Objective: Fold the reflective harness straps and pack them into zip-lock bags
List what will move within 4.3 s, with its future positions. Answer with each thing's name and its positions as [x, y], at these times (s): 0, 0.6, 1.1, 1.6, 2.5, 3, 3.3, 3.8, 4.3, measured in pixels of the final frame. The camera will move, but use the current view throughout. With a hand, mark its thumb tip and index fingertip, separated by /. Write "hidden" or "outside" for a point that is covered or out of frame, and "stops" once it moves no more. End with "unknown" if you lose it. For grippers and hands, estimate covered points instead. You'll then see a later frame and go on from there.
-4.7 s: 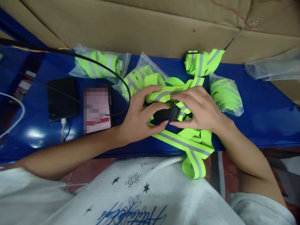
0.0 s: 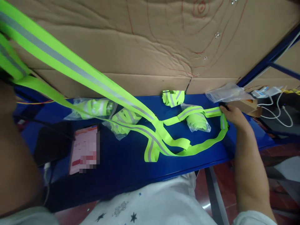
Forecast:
neon reflective harness with black buckle: [157, 128] [166, 130] [166, 132] [166, 127] [132, 102] [139, 91] [138, 92] [140, 103] [135, 95]
right hand: [222, 107]/[223, 109] [168, 113]/[160, 99] [167, 118]/[157, 104] [161, 113]/[155, 93] [140, 90]/[133, 87] [140, 72]/[142, 81] [132, 72]/[129, 79] [139, 110]/[130, 97] [124, 80]/[123, 63]

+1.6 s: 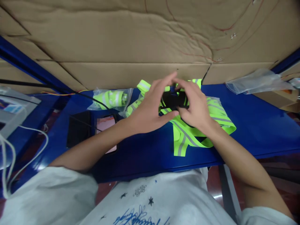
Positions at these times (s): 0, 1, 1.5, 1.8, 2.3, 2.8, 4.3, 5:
neon reflective harness with black buckle: [182, 119] [150, 89] [159, 75] [158, 77] [157, 91] [154, 79] [163, 99] [165, 96]
left hand: [175, 110]/[177, 75] [111, 27]/[134, 33] [150, 63]/[146, 59] [156, 71]/[147, 61] [159, 81]/[150, 69] [162, 91]/[164, 72] [169, 84]/[181, 89] [175, 97]/[182, 92]
right hand: [176, 104]/[171, 81] [163, 72]/[153, 70] [163, 48]/[163, 61] [154, 49]/[150, 59] [156, 99]/[146, 85] [145, 59]/[143, 35] [201, 110]/[174, 48] [160, 88]/[171, 84]

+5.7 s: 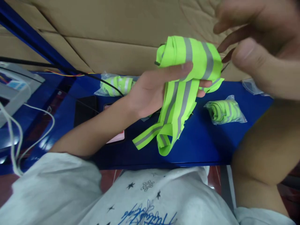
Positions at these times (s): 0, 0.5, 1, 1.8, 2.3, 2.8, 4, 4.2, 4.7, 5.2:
neon reflective harness with black buckle: [184, 81] [193, 78] [180, 134] [183, 118] [183, 115] [191, 107] [177, 111] [179, 109] [179, 113] [170, 114]
left hand: [196, 59]/[216, 65] [194, 96]/[210, 86] [175, 113]/[187, 117] [183, 125]/[186, 115] [187, 132]/[188, 122] [192, 136]/[196, 135] [186, 126]/[183, 113] [188, 130]/[185, 112] [183, 126]/[180, 115] [164, 101]/[173, 104]
right hand: [229, 51]/[225, 27] [193, 92]/[192, 53] [181, 116]/[173, 117] [182, 121]/[184, 102] [183, 121]/[188, 101] [192, 112]/[199, 93] [181, 120]/[181, 98] [183, 119]/[183, 96] [178, 120]/[181, 102] [169, 132]/[160, 123]

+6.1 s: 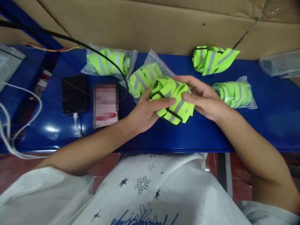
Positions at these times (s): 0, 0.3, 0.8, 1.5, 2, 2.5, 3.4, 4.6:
neon reflective harness with black buckle: [172, 100] [170, 102] [178, 111] [185, 120] [183, 123] [181, 117] hidden [179, 111]
clear zip-lock bag: [280, 65] [280, 65] [297, 61] [197, 68] [186, 75] [173, 72] [246, 74] [187, 71]
left hand: [179, 100]/[175, 90] [181, 102]/[175, 93] [182, 114]/[179, 102] [184, 128]/[182, 108] [183, 129]/[186, 108] [181, 123]/[184, 102] unknown
right hand: [181, 98]/[172, 81] [173, 99]/[174, 90] [258, 67]/[276, 54] [191, 93]/[185, 91] [189, 107]/[177, 103] [193, 104]/[186, 98] [189, 120]/[187, 122] [181, 118]/[178, 116]

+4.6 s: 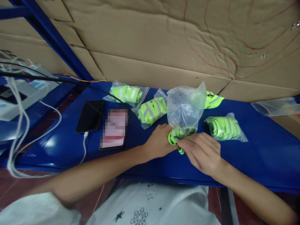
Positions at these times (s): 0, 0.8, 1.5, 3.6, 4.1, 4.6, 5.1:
neon reflective harness with black buckle: [180, 137] [181, 131] [181, 133] hidden [179, 125] [183, 128] [184, 125]
clear zip-lock bag: [186, 109] [180, 108] [184, 111] hidden [193, 110] [205, 115] [194, 105]
left hand: [183, 142]/[180, 136] [180, 141]/[179, 128] [181, 141]/[181, 132] unknown

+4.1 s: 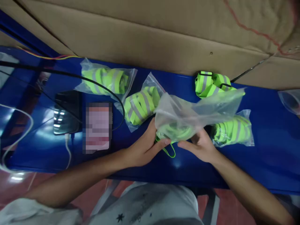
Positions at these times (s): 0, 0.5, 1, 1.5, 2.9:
neon reflective harness with black buckle: [173, 133] [177, 138] [179, 133] [182, 134] [185, 137]
clear zip-lock bag: [195, 114] [209, 125] [197, 108] [200, 99] [205, 111]
left hand: [169, 141]/[173, 118] [182, 156]/[180, 124] [173, 143]/[170, 116] [170, 140]/[169, 131] [167, 137]/[164, 130]
right hand: [177, 145]/[181, 115] [177, 147]/[175, 137] [178, 137]/[181, 121] [190, 131]/[182, 123] [176, 144]/[183, 123]

